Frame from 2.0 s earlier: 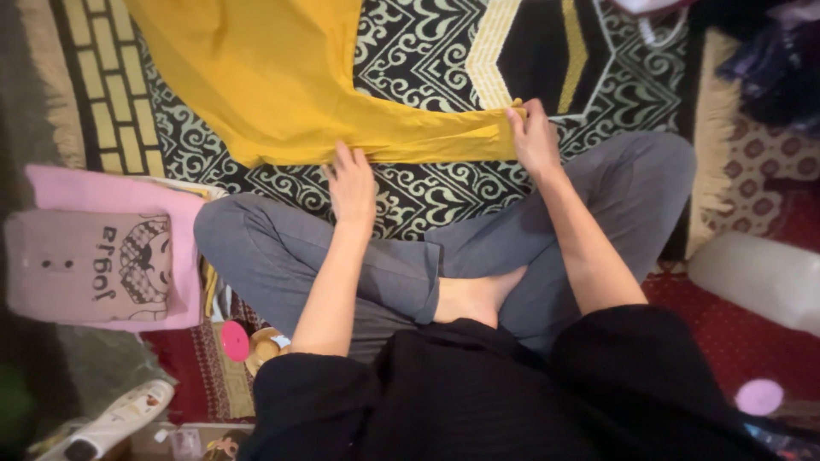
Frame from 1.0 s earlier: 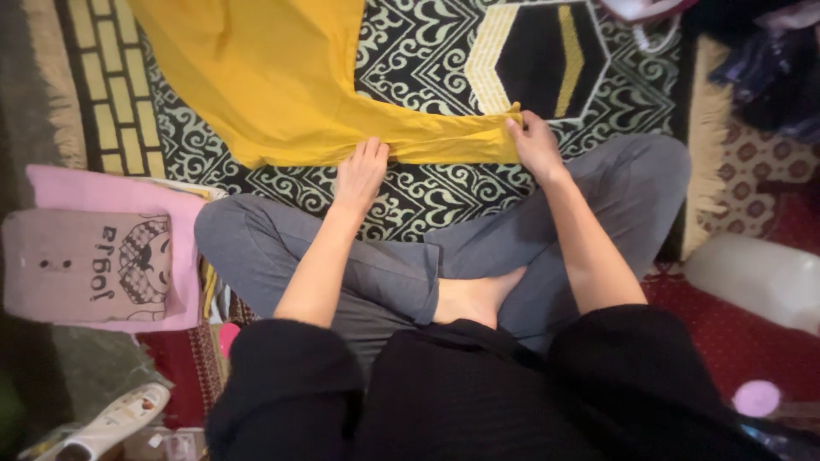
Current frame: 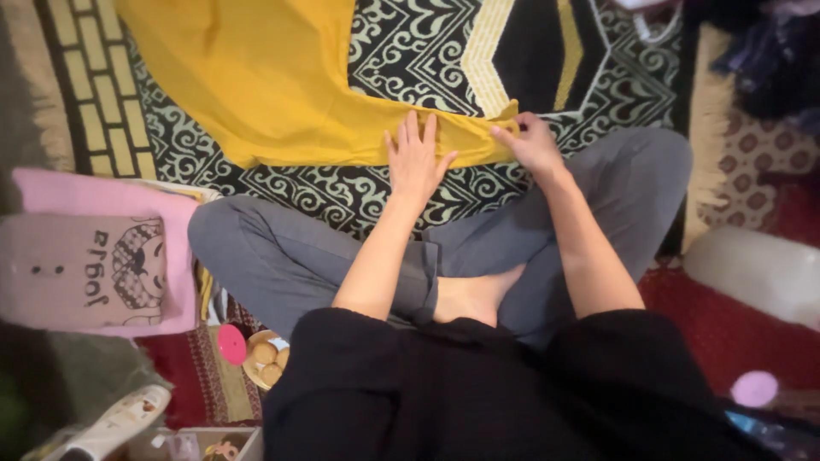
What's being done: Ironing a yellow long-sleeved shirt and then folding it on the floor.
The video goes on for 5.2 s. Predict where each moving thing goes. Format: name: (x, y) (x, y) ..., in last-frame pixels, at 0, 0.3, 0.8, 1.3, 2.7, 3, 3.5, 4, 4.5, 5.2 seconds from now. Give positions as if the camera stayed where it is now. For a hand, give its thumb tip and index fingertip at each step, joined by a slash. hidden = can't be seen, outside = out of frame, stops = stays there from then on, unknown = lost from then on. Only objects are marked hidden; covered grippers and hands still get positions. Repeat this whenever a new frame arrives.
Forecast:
white and pink clothes iron: (643, 4) (643, 4) (643, 4) (643, 4) (490, 142) (507, 124) (507, 136) (510, 126) (470, 132) (437, 144)
left hand: (452, 154)/(430, 114) (459, 159)/(431, 114) (451, 166)/(487, 124) (448, 170)/(483, 122) (384, 97)/(366, 90) (390, 113)/(385, 98) (395, 120)/(391, 107) (389, 100)/(385, 95) (351, 89)/(355, 69) (272, 137)/(273, 132)
right hand: (493, 128)/(510, 124) (501, 120)/(520, 115) (501, 116)/(521, 115) (659, 9)/outside (462, 162)/(486, 139) (480, 137)/(510, 122) (479, 150)/(509, 133) (480, 140)/(507, 124) (435, 135)/(464, 124) (401, 151)/(427, 133)

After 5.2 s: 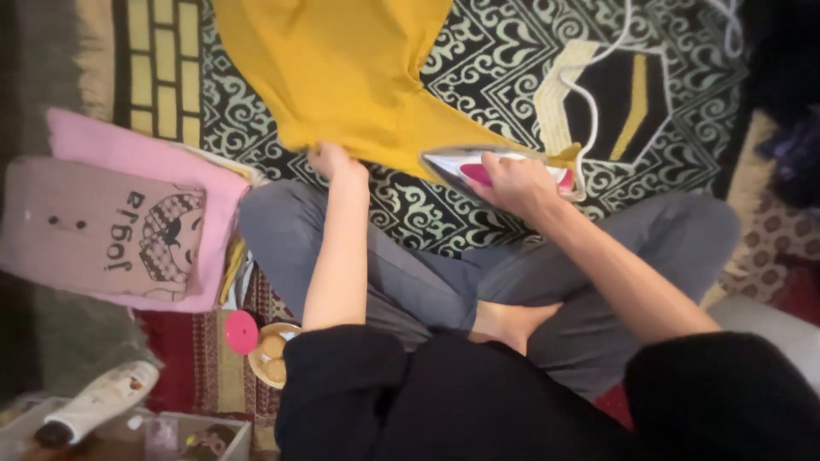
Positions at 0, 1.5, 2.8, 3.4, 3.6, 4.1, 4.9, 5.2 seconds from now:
yellow long-sleeved shirt: (340, 74) (343, 77) (339, 53) (340, 48) (339, 34) (355, 0) (350, 1) outside
white and pink clothes iron: (496, 173) (465, 170) (492, 153) (543, 173) (532, 184) (562, 107) (743, 77) (801, 150)
left hand: (320, 131)/(319, 126) (340, 130)/(339, 119) (364, 163)/(362, 150) (364, 156)/(361, 138) (366, 157)/(364, 140) (371, 149)/(361, 132) (309, 94)/(306, 91) (317, 103)/(299, 80)
right hand: (467, 175)/(494, 161) (443, 176)/(467, 154) (456, 136)/(489, 125) (506, 163)/(538, 152) (494, 176)/(526, 166) (523, 88)/(552, 78) (688, 114)/(743, 106) (487, 200)/(510, 156)

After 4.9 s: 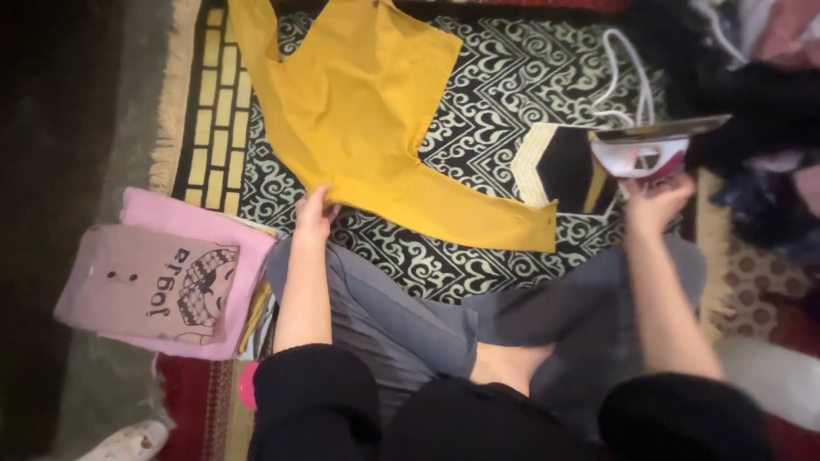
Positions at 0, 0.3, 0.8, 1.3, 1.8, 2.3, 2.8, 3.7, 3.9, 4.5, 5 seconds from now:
yellow long-sleeved shirt: (359, 122) (362, 114) (449, 182) (495, 168) (519, 161) (448, 235) outside (456, 154) (461, 157) (454, 185) (449, 187)
left hand: (325, 185)/(322, 185) (332, 189)/(318, 174) (354, 236)/(326, 214) (373, 157)/(362, 111) (488, 222)/(474, 217) (369, 270)/(391, 256) outside (359, 239)/(354, 226) (342, 252)/(323, 227) (353, 226)/(336, 207) (358, 217)/(339, 205)
right hand: (624, 181)/(662, 172) (473, 254)/(486, 214) (679, 212)/(690, 193) unknown

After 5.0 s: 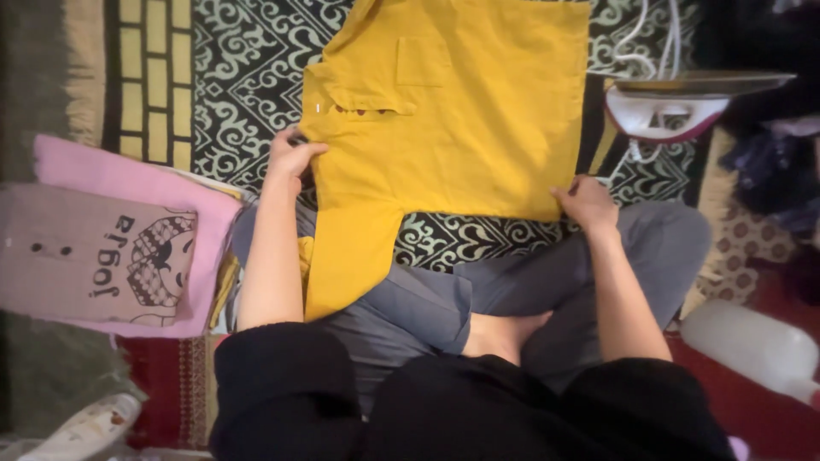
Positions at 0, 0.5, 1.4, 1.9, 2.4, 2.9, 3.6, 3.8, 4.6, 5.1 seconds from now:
yellow long-sleeved shirt: (442, 115) (441, 115) (445, 127) (459, 117) (464, 113) (460, 112) (459, 114) (461, 112) (474, 110) (467, 115)
white and pink clothes iron: (673, 105) (681, 106) (525, 129) (411, 156) (393, 155) (382, 158) (499, 179) (553, 140) (513, 46) (454, 57)
left hand: (330, 149)/(305, 130) (333, 156)/(318, 160) (335, 176)/(336, 175) (333, 172)/(332, 177) (337, 181)/(330, 189) (335, 198)/(330, 203) (389, 130)/(383, 135) (435, 138)/(421, 107) (443, 136)/(420, 106) (344, 63)/(321, 71)
right hand: (552, 190)/(574, 187) (658, 135)/(709, 127) (507, 127)/(529, 115) (387, 156)/(414, 142) (368, 160)/(396, 144) (357, 167)/(381, 147) (470, 183)/(495, 169) (529, 136)/(556, 124) (497, 64)/(511, 42) (430, 68)/(448, 50)

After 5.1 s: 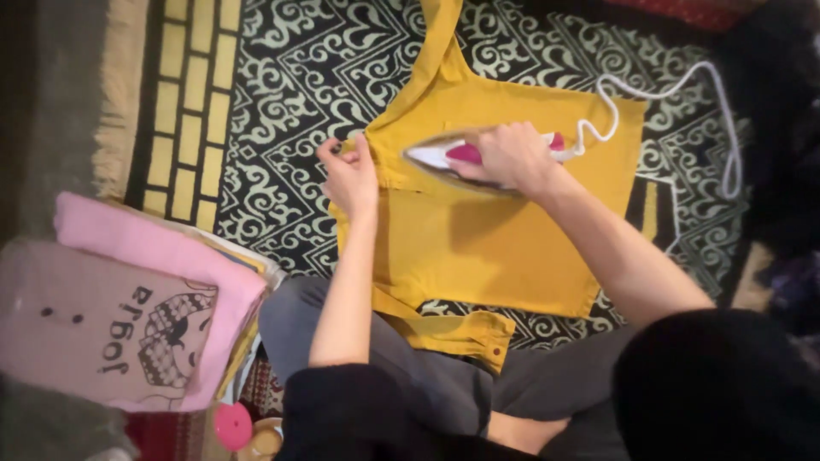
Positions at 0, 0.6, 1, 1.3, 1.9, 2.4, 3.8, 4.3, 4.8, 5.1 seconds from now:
yellow long-sleeved shirt: (480, 205) (484, 195) (480, 191) (489, 203) (487, 215) (508, 223) outside (435, 233) (431, 224) (426, 226)
white and pink clothes iron: (477, 158) (435, 133) (464, 141) (478, 155) (604, 184) (681, 163) (754, 170) stops
left hand: (362, 140)/(337, 143) (349, 139)/(337, 144) (363, 146)/(338, 141) (353, 134)/(343, 142) (386, 122)/(369, 113) (402, 139)/(394, 142) outside (448, 123)/(455, 108) (507, 181)/(496, 143) (505, 175)/(495, 138)
right hand: (451, 163)/(470, 143) (407, 140)/(437, 119) (446, 156)/(459, 128) (456, 171)/(472, 145) (575, 194)/(585, 182) (673, 154)/(696, 150) (685, 407)/(696, 394) (636, 214)/(637, 216) (659, 210)/(660, 216) (685, 207)/(715, 212)

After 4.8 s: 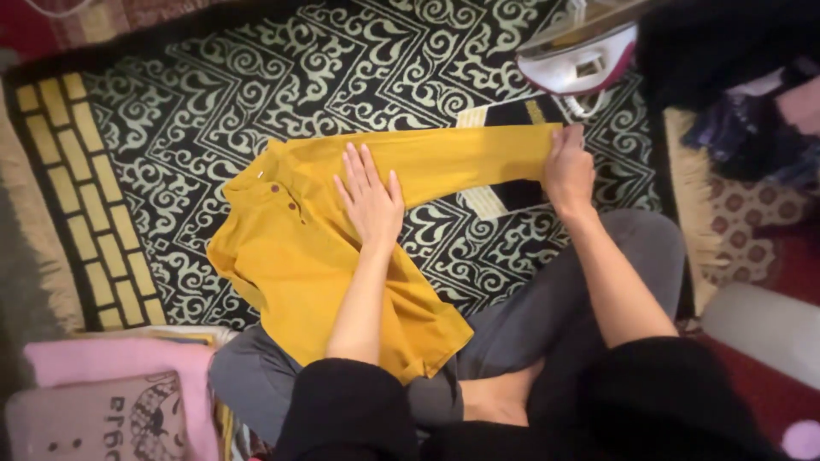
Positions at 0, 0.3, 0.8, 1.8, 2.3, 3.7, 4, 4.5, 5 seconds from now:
yellow long-sleeved shirt: (340, 243) (335, 247) (350, 256) (362, 262) (363, 256) (367, 194) (100, 177) (187, 135) (181, 139)
white and pink clothes iron: (580, 58) (580, 58) (532, 128) (423, 193) (431, 184) (596, 44) stops
left hand: (392, 173)/(360, 147) (387, 169)/(360, 143) (336, 143)/(326, 136) (336, 142)/(337, 145) (338, 140)/(339, 142) (112, 91)/(242, 57) outside (240, 254)/(247, 254) (299, 203)/(299, 209)
right hand: (557, 130)/(566, 134) (578, 116)/(611, 107) (515, 148)/(529, 129) (396, 184)/(422, 175) (404, 178)/(433, 171) (669, 59)/(711, 36) (651, 91)/(678, 71) (466, 148)/(464, 107) (472, 133)/(472, 131)

